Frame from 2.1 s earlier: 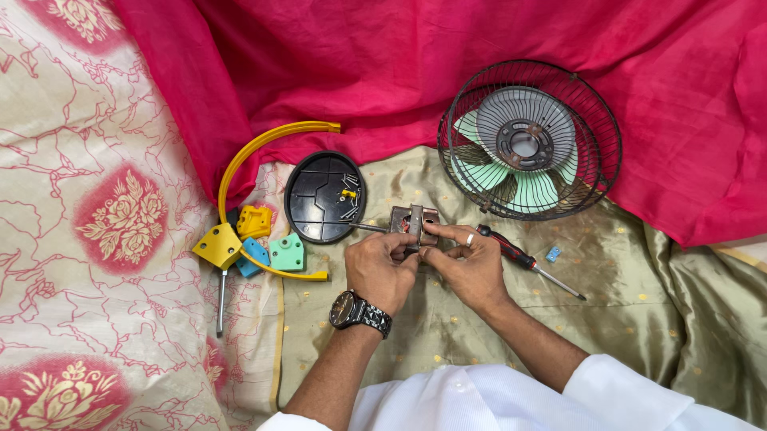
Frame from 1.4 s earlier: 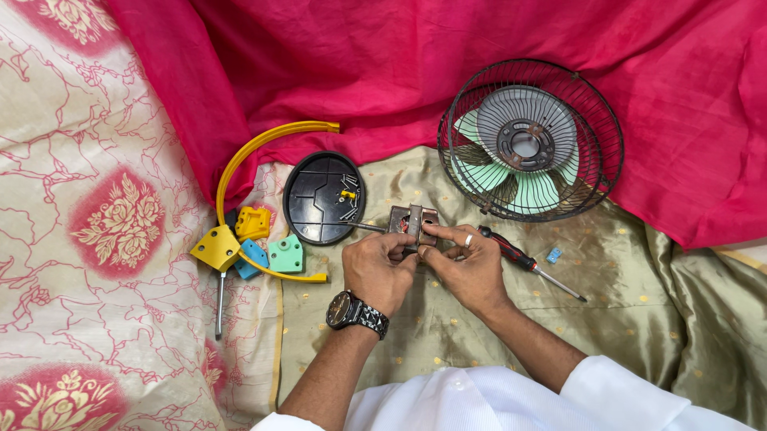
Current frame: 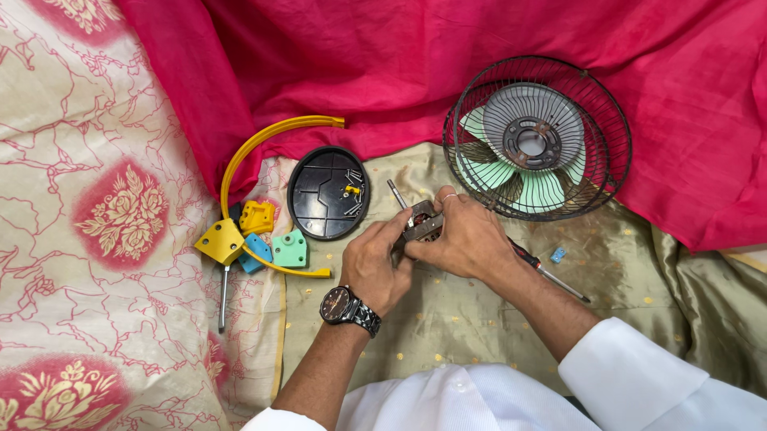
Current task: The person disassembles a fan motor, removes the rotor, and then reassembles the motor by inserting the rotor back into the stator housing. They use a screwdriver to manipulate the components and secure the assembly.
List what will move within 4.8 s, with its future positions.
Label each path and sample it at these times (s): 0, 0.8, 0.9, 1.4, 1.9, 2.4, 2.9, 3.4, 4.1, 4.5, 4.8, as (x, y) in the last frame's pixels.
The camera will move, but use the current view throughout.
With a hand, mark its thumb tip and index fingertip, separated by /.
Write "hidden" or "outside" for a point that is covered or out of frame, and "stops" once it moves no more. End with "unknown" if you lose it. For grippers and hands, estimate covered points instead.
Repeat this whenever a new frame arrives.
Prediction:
left hand: (405, 255)/(409, 209) (418, 265)/(396, 225) (419, 265)/(396, 226) (410, 262)/(399, 222) (410, 260)/(397, 226) (402, 252)/(394, 228) (409, 258)/(393, 230) (409, 255)/(395, 228) (405, 253)/(393, 226) (406, 252)/(393, 224) (410, 250)/(392, 216)
right hand: (415, 248)/(442, 207) (412, 246)/(441, 205) (412, 245)/(441, 203) (410, 255)/(430, 185) (410, 247)/(432, 200) (404, 243)/(414, 203) (404, 244)/(407, 210) (406, 239)/(412, 207) (405, 242)/(418, 204) (405, 240)/(422, 202) (405, 236)/(416, 189)

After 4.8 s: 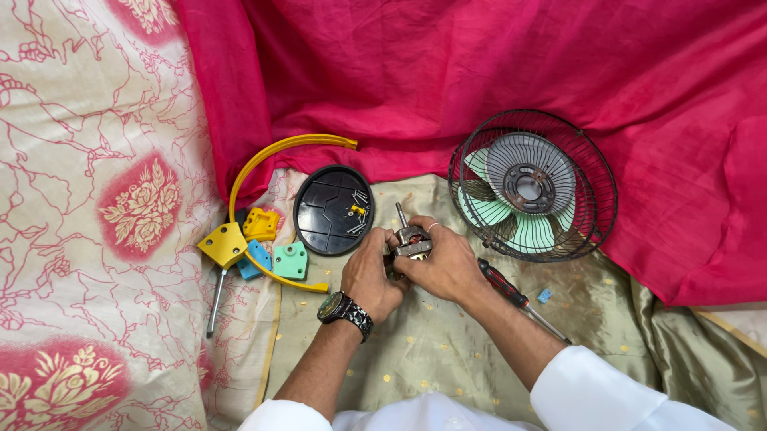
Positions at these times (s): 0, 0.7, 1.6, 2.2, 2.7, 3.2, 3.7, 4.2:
right hand: (402, 264)/(417, 221) (404, 266)/(406, 228) (398, 273)/(408, 233) (406, 270)/(414, 225) (410, 269)/(416, 221) (407, 270)/(404, 229) stops

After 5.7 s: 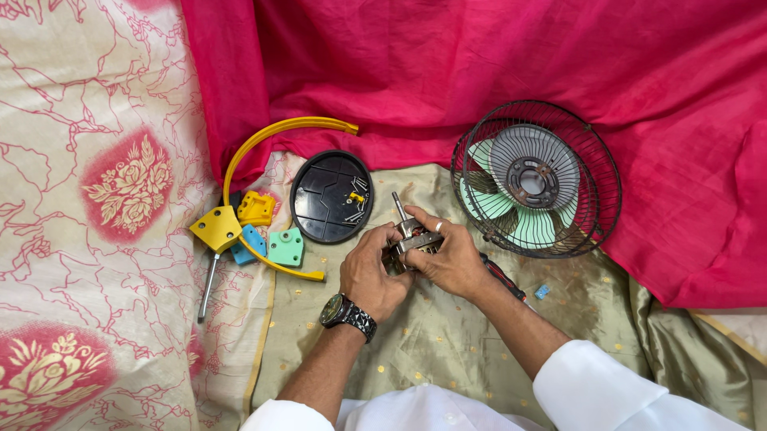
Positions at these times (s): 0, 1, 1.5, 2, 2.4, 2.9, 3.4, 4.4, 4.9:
right hand: (408, 259)/(406, 210) (403, 259)/(404, 210) (406, 257)/(403, 209) (407, 257)/(405, 212) (405, 259)/(402, 212) (409, 260)/(426, 204) (409, 261)/(425, 208) (415, 260)/(420, 210) (453, 241)/(451, 237)

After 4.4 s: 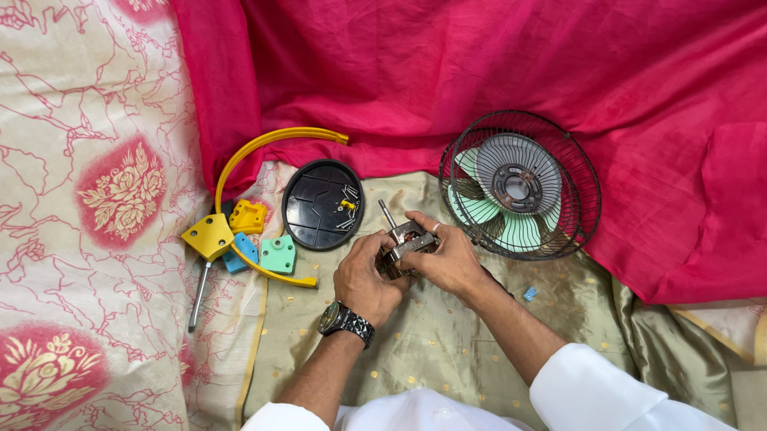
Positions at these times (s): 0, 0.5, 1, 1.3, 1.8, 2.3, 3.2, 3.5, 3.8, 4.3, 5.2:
metal fan motor with shaft: (409, 243) (408, 245) (412, 247) (412, 245) (414, 250) (415, 252) (414, 252) (416, 257) stops
thin metal screw: hidden (441, 246) (448, 261) (464, 275) (450, 311) (450, 311) (449, 310) hidden hidden hidden hidden
left hand: (411, 279)/(391, 246) (406, 278)/(384, 237) (411, 283)/(381, 225) (411, 282)/(382, 235) (418, 286)/(387, 239) (415, 284)/(389, 239) (434, 271)/(394, 243) (439, 279)/(403, 240) (434, 282)/(413, 234) stops
right hand: (406, 264)/(411, 215) (443, 245)/(441, 242) (451, 258)/(446, 259) (465, 274)/(463, 274) (454, 314)/(463, 296) (455, 314)/(465, 298) (454, 314)/(464, 296) (457, 307)/(466, 298) (456, 282)/(457, 281) (436, 248)/(441, 237) (440, 252)/(441, 223)

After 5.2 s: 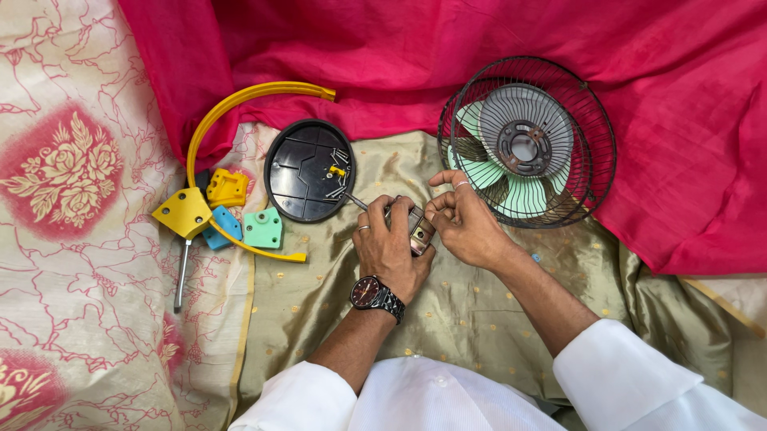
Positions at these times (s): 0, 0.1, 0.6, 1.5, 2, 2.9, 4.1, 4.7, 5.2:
left hand: (430, 252)/(410, 201) (430, 251)/(410, 200) (429, 252)/(409, 200) (428, 249)/(408, 200) (375, 200)/(340, 179) (326, 208)/(323, 198) (326, 174)/(326, 183) (310, 179)/(312, 169) (328, 178)/(333, 165)
right hand: (433, 217)/(435, 185) (433, 216)/(434, 182) (433, 219)/(435, 173) (453, 228)/(454, 212) (446, 275)/(443, 267) (443, 268)/(447, 270) stops

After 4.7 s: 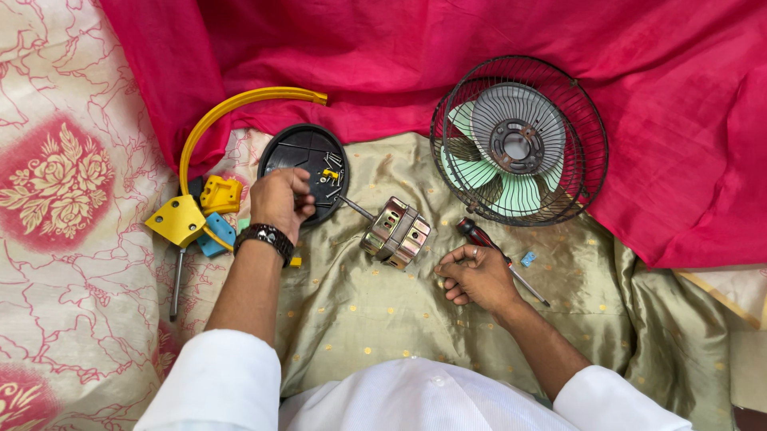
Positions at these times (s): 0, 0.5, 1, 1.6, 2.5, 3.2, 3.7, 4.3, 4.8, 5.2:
thin metal screw: (436, 272) (437, 271) (436, 271) (437, 271) (440, 269) (409, 240) (408, 237) (413, 230) (400, 224) (404, 229)
left hand: (304, 181)/(306, 171) (323, 180)/(328, 166) (327, 195)/(322, 190) (330, 196)/(326, 189) (342, 186)/(331, 195) (408, 244)/(401, 253) (401, 237)/(403, 247) (407, 228)/(412, 235) (394, 225)/(402, 230) (398, 228)/(408, 235)
right hand: (439, 267)/(443, 269) (440, 267)/(444, 268) (440, 267)/(443, 269) (440, 267)/(445, 268) (443, 269)/(443, 272) (412, 254)/(404, 233) (411, 249)/(408, 233) (419, 240)/(415, 219) (406, 238)/(402, 215) (409, 243)/(404, 218)

